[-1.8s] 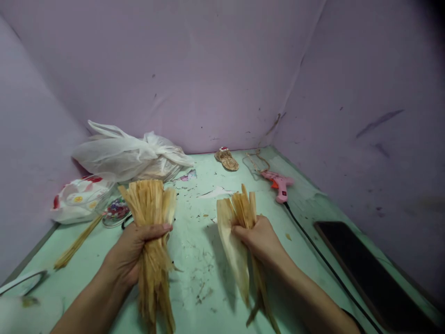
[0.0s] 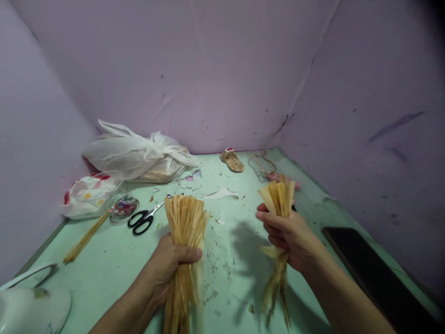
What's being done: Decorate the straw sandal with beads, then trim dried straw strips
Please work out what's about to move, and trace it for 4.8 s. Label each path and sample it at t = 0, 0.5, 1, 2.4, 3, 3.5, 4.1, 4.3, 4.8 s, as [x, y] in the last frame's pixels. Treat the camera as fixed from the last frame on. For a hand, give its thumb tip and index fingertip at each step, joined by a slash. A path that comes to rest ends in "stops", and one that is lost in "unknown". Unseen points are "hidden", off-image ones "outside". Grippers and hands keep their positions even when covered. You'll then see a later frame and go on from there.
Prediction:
large bundle of dried straw strips: [184, 262] [192, 256] [203, 260] [191, 263] [195, 266] [193, 268] [195, 268] [195, 270] [173, 255]
small bundle of dried straw strips: [280, 239] [242, 253] [239, 256] [242, 259] [239, 263] [235, 266] [231, 266] [233, 268] [248, 252]
left hand: [202, 256]/[199, 240] [209, 258]/[210, 250] [222, 263]/[228, 243] [207, 258]/[209, 240] [217, 262]/[214, 240] [211, 261]/[213, 239] [214, 265]/[216, 240] [213, 268]/[215, 243] [192, 247]/[188, 232]
right hand: [250, 218]/[257, 216] [220, 235]/[218, 243] [215, 241]/[223, 249] [217, 240]/[218, 237] [217, 245]/[223, 250] [212, 261]/[209, 246] [213, 264]/[206, 243] [213, 264]/[206, 246] [236, 238]/[237, 232]

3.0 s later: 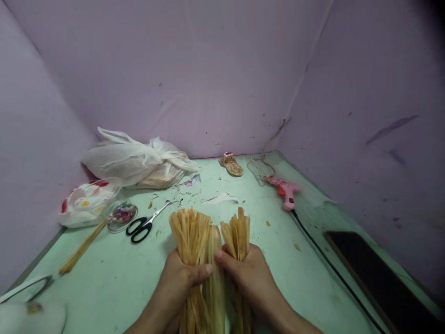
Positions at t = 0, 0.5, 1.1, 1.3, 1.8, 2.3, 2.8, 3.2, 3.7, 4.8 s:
large bundle of dried straw strips: [195, 276] [193, 277] [194, 277] [195, 279] [172, 264] [108, 248] [191, 277] [191, 273] [195, 277] [191, 278]
small bundle of dried straw strips: [240, 271] [235, 275] [232, 274] [234, 276] [249, 259] [277, 234] [230, 277] [242, 269] [237, 274] [236, 276]
left hand: [217, 271]/[214, 247] [211, 269]/[213, 246] [214, 274]/[216, 247] [213, 276]/[215, 250] [191, 255]/[188, 239] [124, 234]/[127, 213] [213, 271]/[217, 258] [207, 267]/[210, 248] [211, 268]/[214, 248] [212, 264]/[212, 257]
right hand: [217, 253]/[223, 258] [212, 269]/[209, 253] [213, 272]/[206, 250] [214, 273]/[206, 253] [236, 244]/[237, 239] [273, 215]/[278, 213] [214, 269]/[214, 269] [222, 247]/[219, 243] [213, 260]/[223, 259] [209, 263]/[221, 255]

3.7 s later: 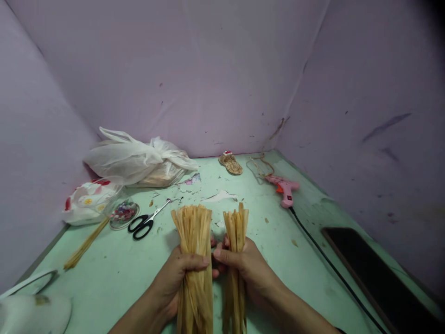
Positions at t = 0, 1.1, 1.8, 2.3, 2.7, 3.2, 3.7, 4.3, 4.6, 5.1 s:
large bundle of dried straw strips: [195, 270] [191, 271] [190, 261] [190, 264] [191, 267] [193, 270] [194, 273] [191, 272] [152, 256] [185, 257]
small bundle of dried straw strips: [235, 266] [234, 269] [231, 259] [232, 262] [233, 264] [232, 269] [231, 271] [233, 269] [260, 254] [235, 255]
left hand: [210, 262]/[214, 243] [211, 257]/[211, 251] [211, 257]/[207, 259] [206, 255]/[203, 246] [210, 257]/[211, 238] [214, 264]/[214, 242] [213, 268]/[213, 244] [210, 266]/[211, 252] [170, 237]/[170, 225] [204, 249]/[206, 248]
right hand: [212, 253]/[222, 253] [209, 257]/[220, 249] [206, 262]/[210, 254] [212, 261]/[204, 247] [209, 258]/[208, 247] [208, 265]/[206, 249] [209, 266]/[206, 252] [215, 268]/[208, 253] [247, 231]/[250, 229] [218, 247]/[214, 242]

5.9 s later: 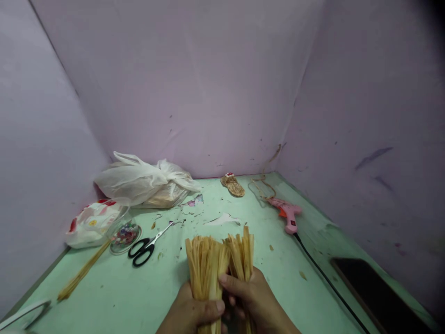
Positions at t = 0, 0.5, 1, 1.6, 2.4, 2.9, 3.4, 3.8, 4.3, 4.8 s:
large bundle of dried straw strips: [207, 292] [197, 286] [195, 305] [195, 309] [197, 313] [182, 300] [192, 308] [192, 307] [202, 311] [196, 308]
small bundle of dried straw strips: [244, 283] [238, 281] [240, 298] [240, 303] [236, 308] [258, 291] [251, 294] [246, 298] stops
left hand: [225, 308]/[233, 293] [216, 296]/[219, 300] [217, 296]/[217, 295] [216, 297]/[211, 299] [217, 307]/[216, 284] [201, 283]/[197, 277] [215, 302]/[216, 288] [212, 294]/[214, 286] [221, 305]/[224, 276] [215, 300]/[219, 263]
right hand: [219, 275]/[225, 291] [218, 275]/[224, 294] [217, 279]/[220, 294] [221, 292]/[214, 284] [214, 305]/[207, 283] [245, 264]/[250, 262] unknown

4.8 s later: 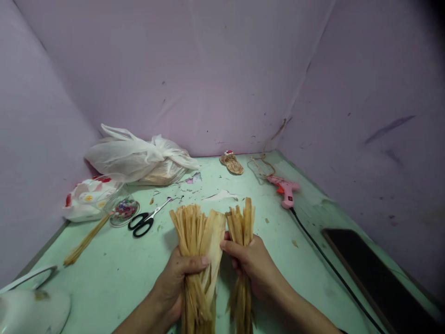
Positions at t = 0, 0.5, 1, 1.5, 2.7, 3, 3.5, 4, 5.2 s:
large bundle of dried straw strips: [194, 270] [191, 266] [187, 263] [191, 272] [191, 275] [192, 261] [193, 269] [192, 270] [183, 265]
small bundle of dried straw strips: [243, 261] [246, 258] [238, 255] [238, 263] [238, 269] [269, 240] [247, 256] [235, 266] [275, 247]
left hand: [212, 263]/[216, 233] [204, 260]/[206, 253] [210, 258]/[214, 241] [213, 263]/[214, 240] [211, 273]/[214, 253] [208, 270]/[206, 255] [212, 270]/[214, 244] [214, 270]/[220, 251] [203, 256]/[199, 252]
right hand: [222, 243]/[226, 244] [226, 242]/[225, 243] [214, 250]/[215, 253] [217, 258]/[218, 253] [222, 265]/[213, 249] [255, 231]/[256, 224] [225, 243]/[227, 242] [212, 267]/[216, 264] [258, 221]/[262, 217]

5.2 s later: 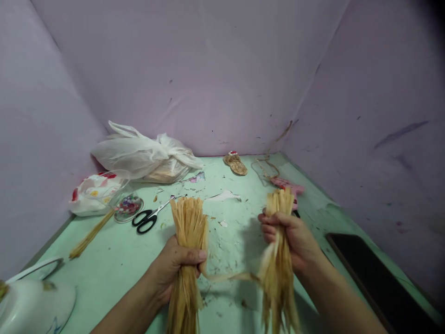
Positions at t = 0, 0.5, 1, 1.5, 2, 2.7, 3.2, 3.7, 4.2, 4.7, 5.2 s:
large bundle of dried straw strips: [188, 263] [195, 267] [196, 267] [197, 270] [196, 270] [206, 273] [197, 269] [195, 269] [196, 270] [196, 272] [196, 274]
small bundle of dried straw strips: [280, 249] [239, 265] [238, 266] [241, 266] [239, 265] [244, 264] [245, 264] [242, 264] [240, 266] [238, 268] [238, 270]
left hand: [208, 255]/[204, 251] [216, 254]/[219, 245] [216, 257]/[221, 247] [219, 266]/[219, 244] [217, 259]/[215, 239] [227, 274]/[226, 255] [217, 258]/[217, 235] [214, 261]/[215, 238] [217, 265]/[216, 239] [218, 266]/[215, 246] [220, 269]/[217, 247]
right hand: [263, 222]/[267, 219] [220, 250]/[216, 248] [219, 251]/[222, 250] [223, 247]/[222, 240] [226, 238]/[218, 235] [220, 245]/[228, 250] [220, 243]/[225, 243] [220, 252]/[224, 247] [212, 263]/[213, 243] [217, 265]/[215, 245] [218, 267]/[214, 247]

